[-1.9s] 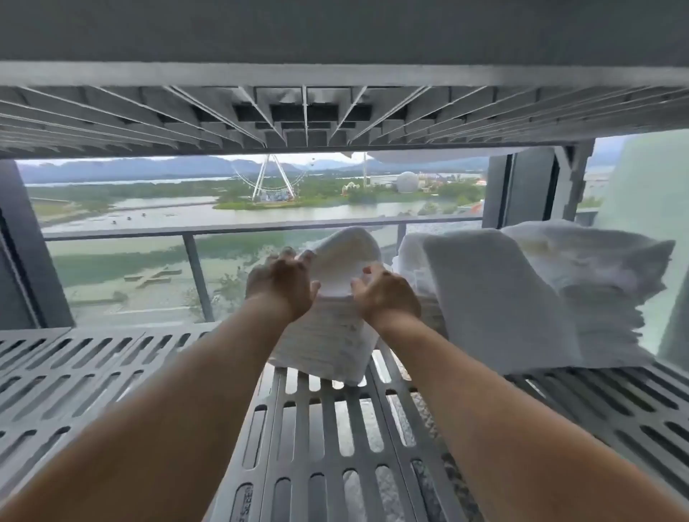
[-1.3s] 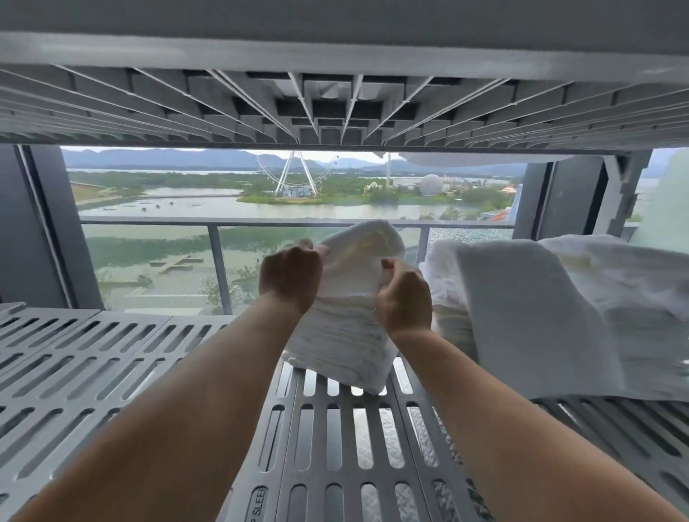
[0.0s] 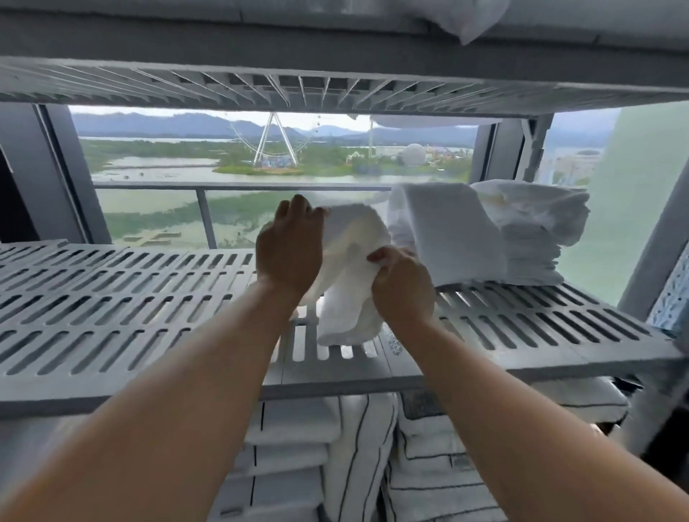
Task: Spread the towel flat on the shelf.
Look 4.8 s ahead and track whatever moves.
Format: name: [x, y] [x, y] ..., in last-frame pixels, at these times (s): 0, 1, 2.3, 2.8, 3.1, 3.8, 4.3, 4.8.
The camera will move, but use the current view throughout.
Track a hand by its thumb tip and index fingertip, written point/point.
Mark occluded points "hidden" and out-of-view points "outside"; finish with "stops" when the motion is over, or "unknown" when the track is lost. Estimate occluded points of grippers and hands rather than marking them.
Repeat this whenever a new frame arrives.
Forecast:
white towel: [344, 269] [345, 292] [308, 300] stops
white towel: [447, 231] [447, 231] [447, 231] [446, 229] [441, 230] [437, 232] [442, 235] [456, 244]
left hand: [298, 234]/[315, 212] [329, 265]/[316, 264] [438, 226]/[418, 213] [433, 211]/[412, 190] [427, 202]/[407, 181] [419, 199]/[414, 187] [419, 196]/[419, 193] [435, 189]/[436, 191]
right hand: [391, 269]/[370, 257] [369, 268]/[383, 254] [471, 225]/[471, 221] [485, 207]/[480, 196] [488, 209]/[481, 205] [472, 200]/[469, 201] [485, 193]/[478, 190] [510, 185]/[500, 181]

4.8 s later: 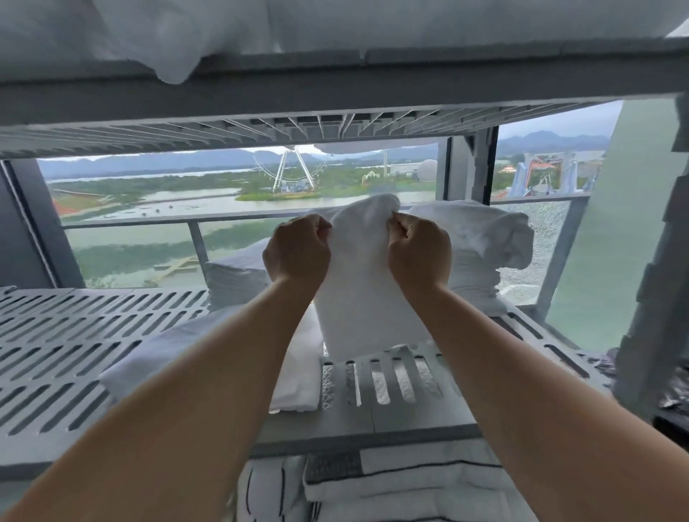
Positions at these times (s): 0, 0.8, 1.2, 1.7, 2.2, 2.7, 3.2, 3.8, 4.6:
white towel: [361, 280] [357, 346] [362, 357] [365, 360] [391, 367] [389, 378] stops
white towel: [479, 228] [479, 228] [479, 228] [479, 228] [479, 228] [479, 228] [466, 220] [459, 222] [458, 226]
left hand: [319, 225]/[325, 226] [310, 295]/[320, 300] [322, 319]/[332, 322] [331, 333]/[333, 332] [375, 312]/[366, 307] [432, 266]/[419, 259] [443, 248]/[430, 240] [439, 235]/[424, 232] [438, 216]/[444, 208]
right hand: [395, 217]/[392, 212] [377, 304]/[376, 314] [380, 325]/[379, 339] [387, 335]/[384, 330] [421, 321]/[422, 312] [472, 270]/[480, 260] [478, 241]/[476, 228] [483, 226]/[484, 210] [494, 220]/[481, 216]

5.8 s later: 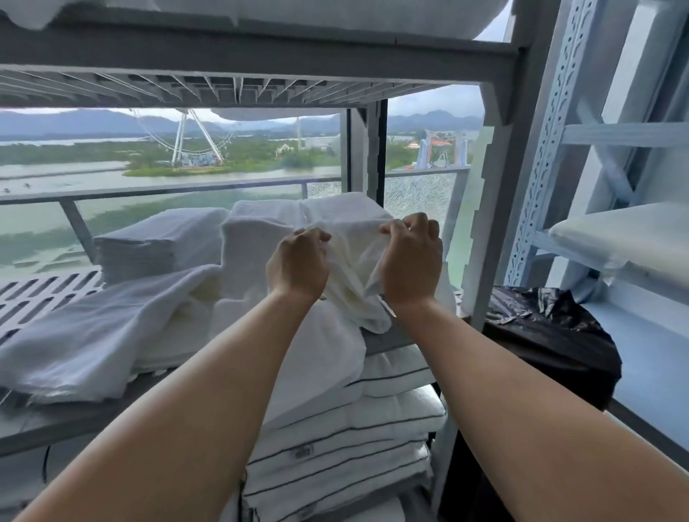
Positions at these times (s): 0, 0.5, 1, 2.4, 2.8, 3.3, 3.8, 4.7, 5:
white towel: [108, 334] [108, 334] [108, 334] [177, 317] [136, 302] [58, 307] [59, 364] [81, 360] [66, 352]
white towel: [355, 264] [374, 267] [354, 278] [277, 272] [277, 272] hidden hidden hidden hidden
left hand: [316, 242]/[326, 233] [330, 275]/[330, 281] [322, 292]/[310, 286] [107, 310]/[105, 316] [42, 285]/[42, 290] outside outside outside outside
right hand: [403, 246]/[389, 230] [420, 267]/[417, 248] [371, 282]/[367, 271] [162, 285]/[176, 285] [109, 265]/[121, 272] outside outside outside/[2, 287] outside

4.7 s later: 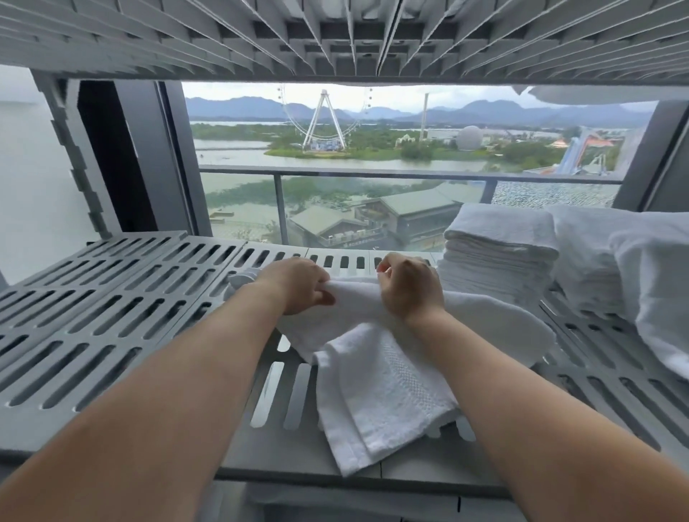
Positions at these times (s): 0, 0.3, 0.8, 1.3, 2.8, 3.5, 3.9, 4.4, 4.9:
white towel: [371, 344] [345, 336] [284, 330] [265, 330] [261, 342] [282, 323] [291, 329] [282, 330] [261, 345]
left hand: [332, 296]/[312, 294] [308, 276]/[290, 273] [276, 294]/[274, 287] [273, 305]/[280, 293] [198, 283]/[208, 289] [262, 255]/[266, 221] [275, 275]/[273, 261] [266, 285]/[270, 274] [230, 306]/[234, 306]
right hand: [387, 271]/[382, 270] [375, 266]/[385, 261] [309, 298]/[327, 298] [296, 299]/[304, 301] [355, 296]/[347, 297] [338, 259]/[333, 222] [328, 270]/[338, 262] [309, 283]/[325, 278] [243, 322]/[258, 313]

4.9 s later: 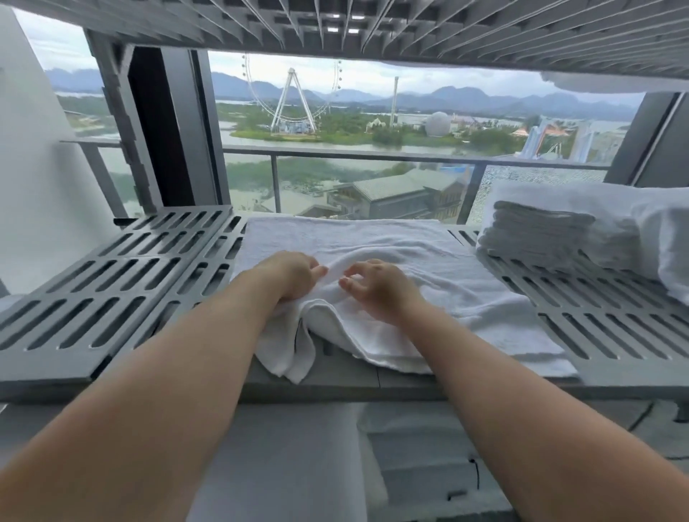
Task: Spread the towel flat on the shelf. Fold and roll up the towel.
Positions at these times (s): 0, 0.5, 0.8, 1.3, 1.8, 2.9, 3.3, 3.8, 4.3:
white towel: [371, 296] [385, 293] [385, 286] [380, 292] [373, 305] [348, 296] [366, 300] [413, 310] [395, 306]
left hand: [325, 266]/[318, 269] [354, 322]/[316, 330] [287, 307]/[293, 318] [295, 358]/[301, 340] [309, 376]/[300, 369] [447, 316]/[443, 310] [562, 370]/[539, 338] [550, 350]/[547, 349] [576, 397]/[560, 376]
right hand: [343, 279]/[346, 273] [364, 325]/[362, 304] [370, 317]/[369, 303] [372, 337]/[373, 337] [388, 360]/[382, 351] [502, 302]/[480, 294] [569, 319]/[550, 309] [552, 322]/[538, 321] [551, 320]/[537, 316]

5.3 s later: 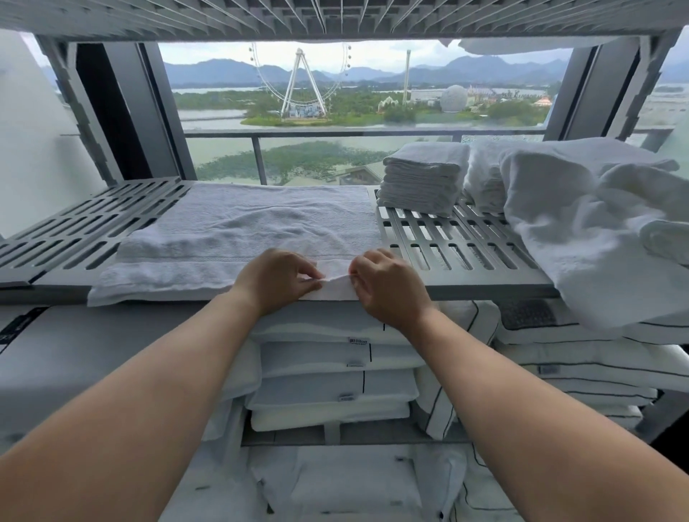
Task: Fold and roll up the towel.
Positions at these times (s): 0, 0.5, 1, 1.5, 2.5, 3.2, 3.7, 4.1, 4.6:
white towel: [258, 237] [257, 234] [256, 230] [256, 230] [255, 234] [250, 231] [249, 232] [243, 232] [233, 231]
left hand: [321, 283]/[322, 276] [335, 269]/[334, 256] [331, 264]/[329, 263] [336, 272]/[330, 265] [335, 268]/[325, 267] [294, 274]/[292, 271] [261, 283]/[257, 275] [250, 283]/[248, 278] [228, 281]/[225, 272]
right hand: [356, 274]/[359, 274] [361, 257]/[364, 260] [371, 253]/[366, 251] [368, 264]/[366, 262] [376, 276]/[371, 274] [318, 274]/[316, 270] [295, 269]/[300, 270] [273, 289]/[283, 274] [258, 285]/[260, 276]

